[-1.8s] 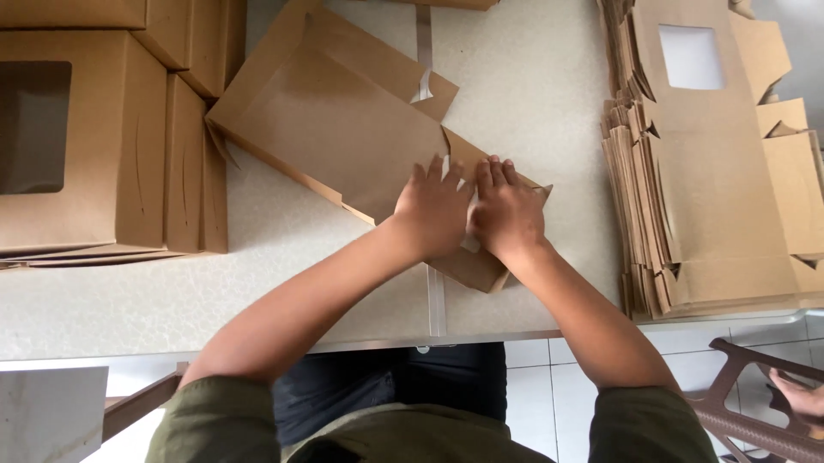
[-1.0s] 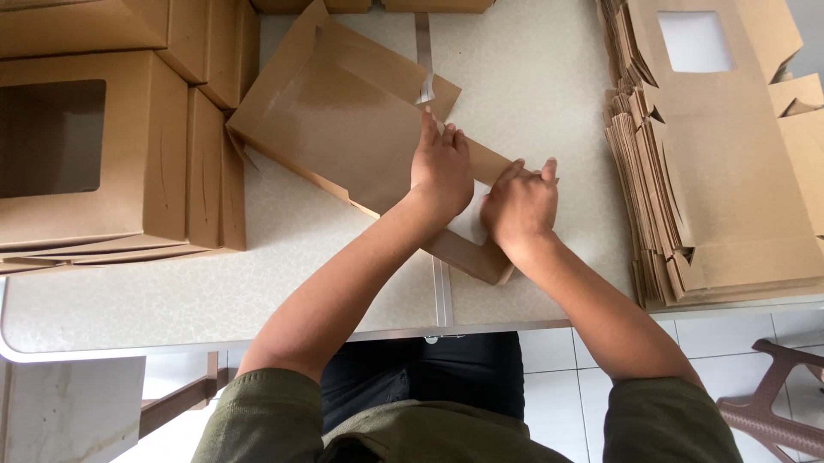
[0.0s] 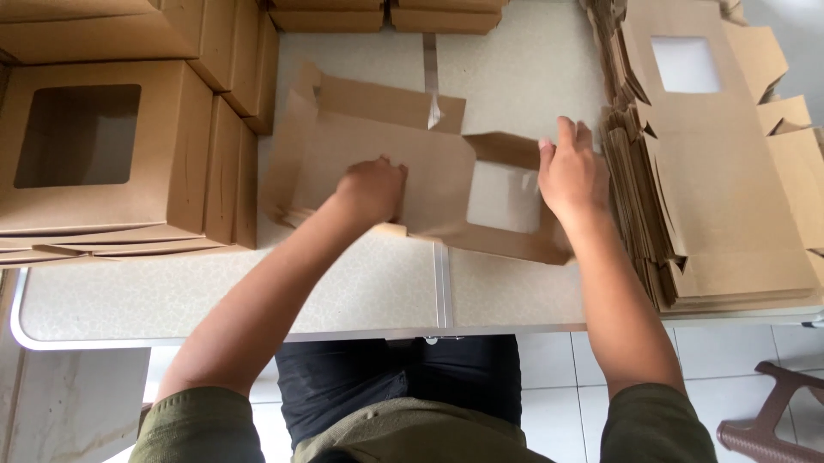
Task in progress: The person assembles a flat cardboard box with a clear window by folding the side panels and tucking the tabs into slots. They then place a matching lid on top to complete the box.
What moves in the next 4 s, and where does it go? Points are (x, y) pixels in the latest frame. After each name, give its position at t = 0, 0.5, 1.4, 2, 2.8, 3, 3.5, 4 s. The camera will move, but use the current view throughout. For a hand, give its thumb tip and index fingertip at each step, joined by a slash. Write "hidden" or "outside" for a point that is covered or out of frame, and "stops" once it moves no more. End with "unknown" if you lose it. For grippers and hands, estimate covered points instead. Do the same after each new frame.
brown cardboard box with clear window: (422, 175) (430, 190) (423, 191) (427, 193) (424, 202) (422, 203) (426, 205) (436, 189)
left hand: (380, 203)/(398, 178) (396, 236)/(408, 167) (408, 247)/(397, 164) (410, 192)/(396, 122) (405, 186)/(398, 150) (408, 186)/(390, 146) (389, 203)/(327, 158) (359, 188)/(316, 119)
right hand: (545, 143)/(561, 122) (464, 154)/(456, 106) (453, 176)/(444, 149) (451, 176)/(442, 150) (436, 171)/(427, 145) (431, 172)/(421, 150) (442, 175)/(424, 153) (450, 158)/(423, 132)

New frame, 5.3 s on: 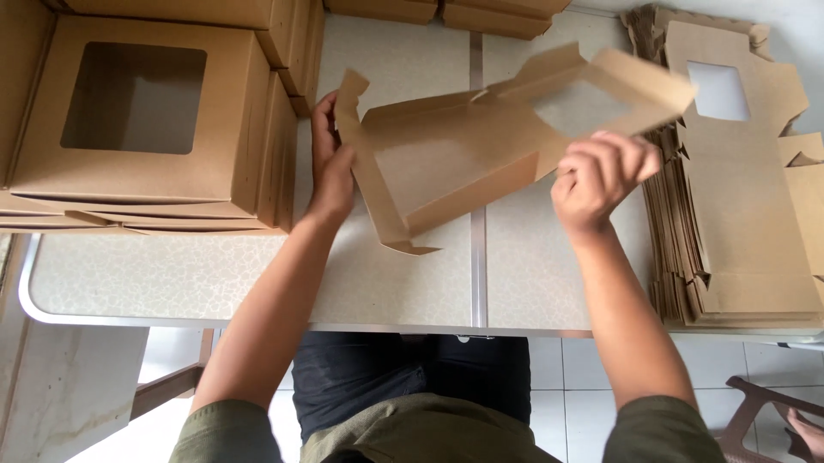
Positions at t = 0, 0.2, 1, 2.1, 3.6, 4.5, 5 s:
brown cardboard box with clear window: (492, 145) (487, 149) (510, 181) (489, 151) (497, 150) stops
left hand: (355, 157)/(341, 94) (386, 193)/(368, 129) (462, 360)/(472, 321) (446, 286)/(428, 237) (458, 303)/(458, 211) (454, 284)/(451, 181) (435, 286)/(412, 272)
right hand: (582, 148)/(561, 168) (602, 126)/(590, 151) (581, 152)/(576, 171) (566, 176)/(569, 154) (458, 234)/(461, 239) (449, 244)/(456, 240) (450, 251)/(442, 237)

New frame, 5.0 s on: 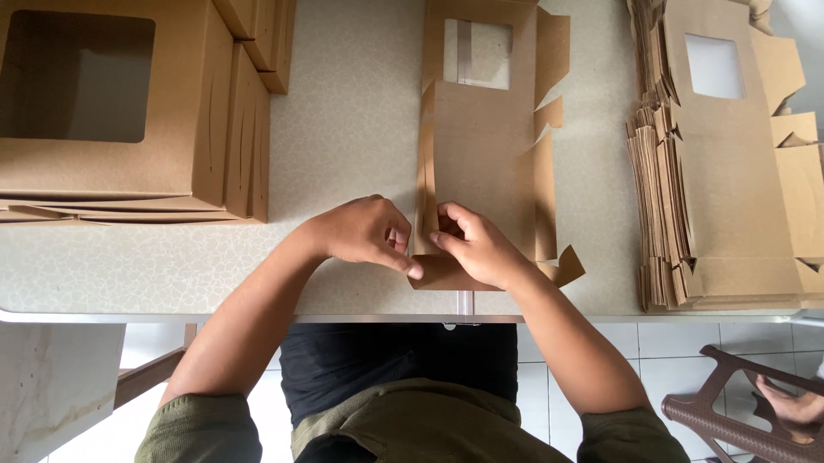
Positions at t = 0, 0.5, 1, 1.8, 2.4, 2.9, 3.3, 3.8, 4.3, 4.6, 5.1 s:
left hand: (419, 278)/(395, 263) (422, 271)/(409, 261) (430, 243)/(420, 234) (428, 226)/(439, 187) (520, 271)/(558, 235) (522, 266)/(523, 253) (528, 254)/(537, 236) (523, 252)/(536, 228) stops
right hand: (435, 239)/(427, 224) (425, 239)/(419, 221) (422, 237)/(421, 220) (560, 263)/(617, 245) (548, 262)/(553, 259) (538, 259)/(538, 260) (540, 264)/(541, 261) (534, 267)/(538, 266) (531, 263)/(535, 264) (530, 253)/(531, 253) (526, 255)/(532, 251)

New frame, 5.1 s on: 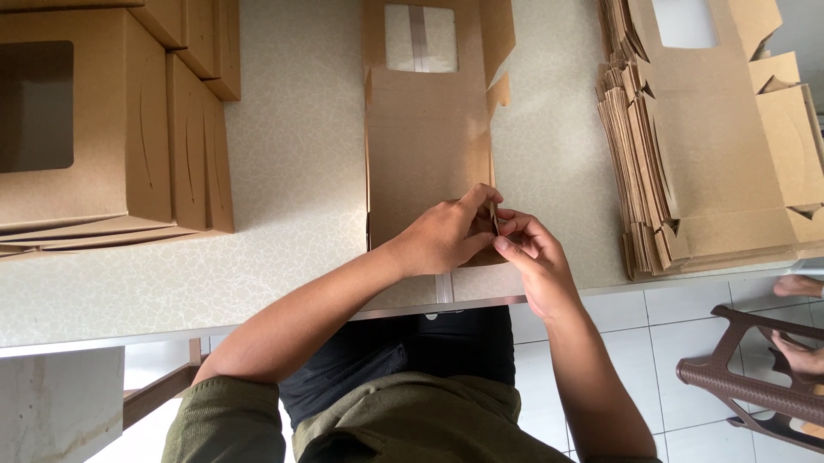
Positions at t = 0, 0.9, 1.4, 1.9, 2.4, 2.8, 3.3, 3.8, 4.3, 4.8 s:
brown cardboard box with clear window: (427, 117) (425, 119) (422, 119) (420, 117) (419, 118) (410, 130) (405, 105) (431, 84) (420, 79) (425, 75)
left hand: (490, 240)/(499, 205) (492, 243)/(495, 206) (461, 200)/(462, 168) (376, 114)/(349, 82) (382, 122)/(369, 103) (480, 274)/(437, 230) (407, 191)/(406, 192) (397, 156)/(398, 155) (401, 157)/(399, 158) (386, 142)/(377, 130)
right hand: (494, 238)/(501, 233) (499, 208)/(497, 217) (492, 213)/(505, 206) (477, 200)/(500, 152) (510, 106)/(491, 66) (482, 115)/(471, 105) (470, 122)/(465, 122) (463, 133)/(457, 130) (437, 141)/(432, 137) (462, 137)/(453, 136)

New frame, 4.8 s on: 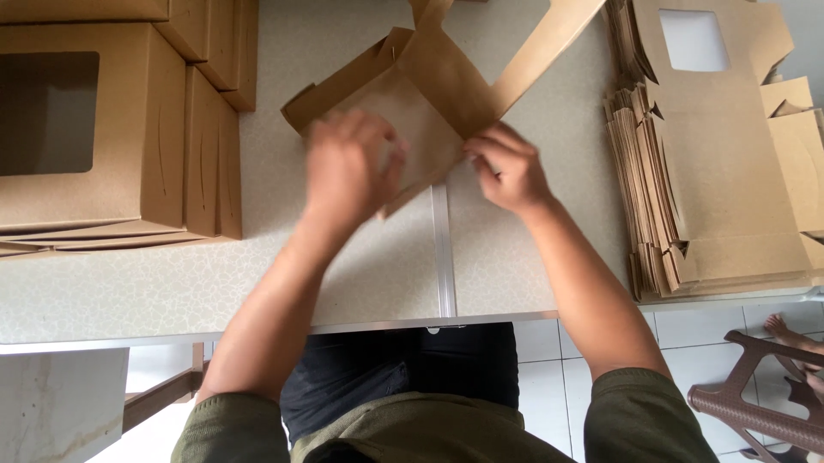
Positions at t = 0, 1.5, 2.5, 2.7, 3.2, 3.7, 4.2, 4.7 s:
brown cardboard box with clear window: (438, 90) (404, 139) (401, 144) (401, 143) (444, 119) (451, 118) (455, 125) (457, 132)
left hand: (397, 153)/(389, 142) (312, 126)/(319, 100) (316, 120)/(302, 100) (316, 119)/(306, 105) (355, 124)/(375, 107) (373, 119)/(381, 109) (382, 128)/(392, 104) (389, 141)/(394, 128)
right hand: (472, 151)/(464, 150) (474, 172)/(465, 186) (467, 176)/(462, 188) (468, 174)/(463, 187) (512, 124)/(499, 137) (527, 124)/(511, 136) stops

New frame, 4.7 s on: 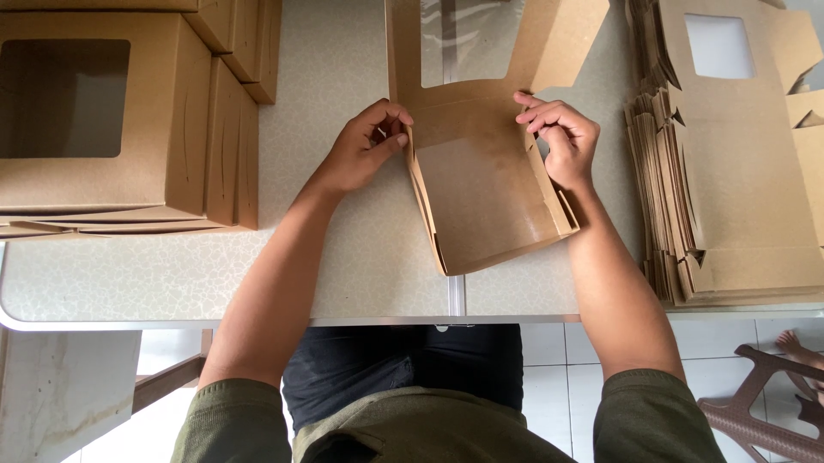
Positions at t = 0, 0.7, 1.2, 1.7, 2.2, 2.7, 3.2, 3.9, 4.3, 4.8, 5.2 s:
left hand: (406, 136)/(411, 123) (425, 173)/(418, 121) (415, 156)/(427, 144) (419, 166)/(428, 156) (416, 164)/(413, 155) (381, 120)/(406, 117) (388, 129)/(409, 114) (393, 124)/(412, 107) (404, 165)/(417, 105) (391, 158)/(420, 106) (394, 156)/(420, 123)
right hand: (543, 127)/(530, 135) (544, 125)/(533, 134) (545, 125)/(532, 133) (544, 115)/(536, 110) (524, 129)/(532, 112) (525, 123)/(523, 118) (523, 129)/(523, 124) stops

